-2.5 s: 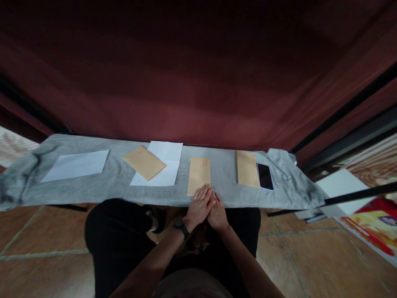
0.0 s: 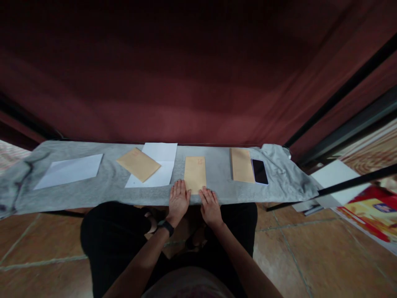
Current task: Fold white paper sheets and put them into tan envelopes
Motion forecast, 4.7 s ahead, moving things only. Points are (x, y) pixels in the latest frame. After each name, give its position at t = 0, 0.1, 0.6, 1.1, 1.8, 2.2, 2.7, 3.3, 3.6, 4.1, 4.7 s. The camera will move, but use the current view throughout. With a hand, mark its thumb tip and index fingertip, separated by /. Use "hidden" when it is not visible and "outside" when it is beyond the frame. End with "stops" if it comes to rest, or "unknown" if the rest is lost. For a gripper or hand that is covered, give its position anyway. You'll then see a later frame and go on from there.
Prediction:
tan envelope: (195, 175) (195, 175) (195, 173) (215, 173) (235, 167) (243, 167) stops
white paper sheet: (156, 161) (156, 161) (156, 161) (156, 161) (156, 161) (156, 161) (156, 161) (156, 161) (156, 161) (156, 161) (198, 174)
left hand: (188, 191)/(184, 181) (188, 191)/(185, 181) (189, 186)/(187, 177) (207, 187)/(201, 178) (207, 189)/(204, 183) (206, 191)/(205, 187) (206, 193)/(205, 188) (206, 193)/(206, 189) (195, 189)/(197, 185) (168, 183)/(171, 176) (212, 198)/(217, 188)
right hand: (204, 206)/(200, 191) (203, 206)/(198, 192) (194, 202)/(198, 189) (217, 188)/(210, 193) (231, 181)/(231, 188) (240, 179)/(240, 182) (240, 178)/(237, 179) (238, 177)/(237, 180) (238, 178)/(237, 182) (237, 179)/(236, 183) (223, 181)/(223, 180)

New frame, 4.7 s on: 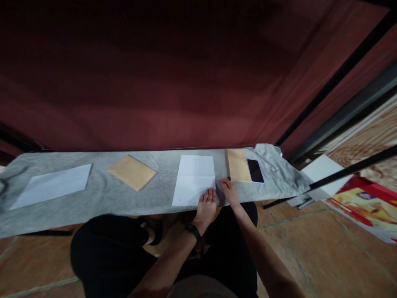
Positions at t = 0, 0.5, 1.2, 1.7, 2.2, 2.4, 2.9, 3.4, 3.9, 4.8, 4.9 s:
left hand: (212, 201)/(215, 190) (199, 189)/(199, 177) (181, 185)/(175, 177) (201, 205)/(204, 192) (201, 200)/(206, 190) (201, 201)/(203, 188) (193, 194)/(191, 182) (191, 181)/(190, 170) (196, 168)/(197, 160) (185, 161)/(181, 155) (184, 162)/(179, 156)
right hand: (221, 183)/(221, 182) (196, 182)/(195, 176) (208, 186)/(214, 177) (204, 183)/(207, 174) (200, 182)/(202, 176) (200, 183)/(202, 177) (198, 190)/(201, 180) (203, 176)/(204, 169) (196, 164)/(196, 159) (202, 160)/(208, 155) (204, 160)/(209, 155)

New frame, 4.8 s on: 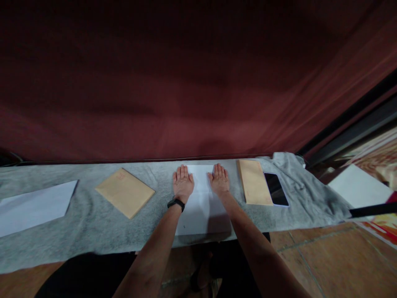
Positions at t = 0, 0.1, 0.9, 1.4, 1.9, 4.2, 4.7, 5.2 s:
white paper sheet: (202, 195) (202, 195) (202, 195) (202, 195) (202, 195) (200, 197) (200, 201) (199, 180)
left hand: (190, 176)/(185, 167) (188, 176)/(183, 168) (209, 200)/(208, 188) (203, 200)/(203, 188) (195, 207)/(188, 193) (184, 195)/(180, 197) (180, 183)/(175, 184) (175, 192)/(170, 197)
right hand: (210, 174)/(217, 166) (213, 174)/(219, 166) (217, 175)/(218, 168) (206, 198)/(210, 187) (213, 203)/(219, 190) unknown

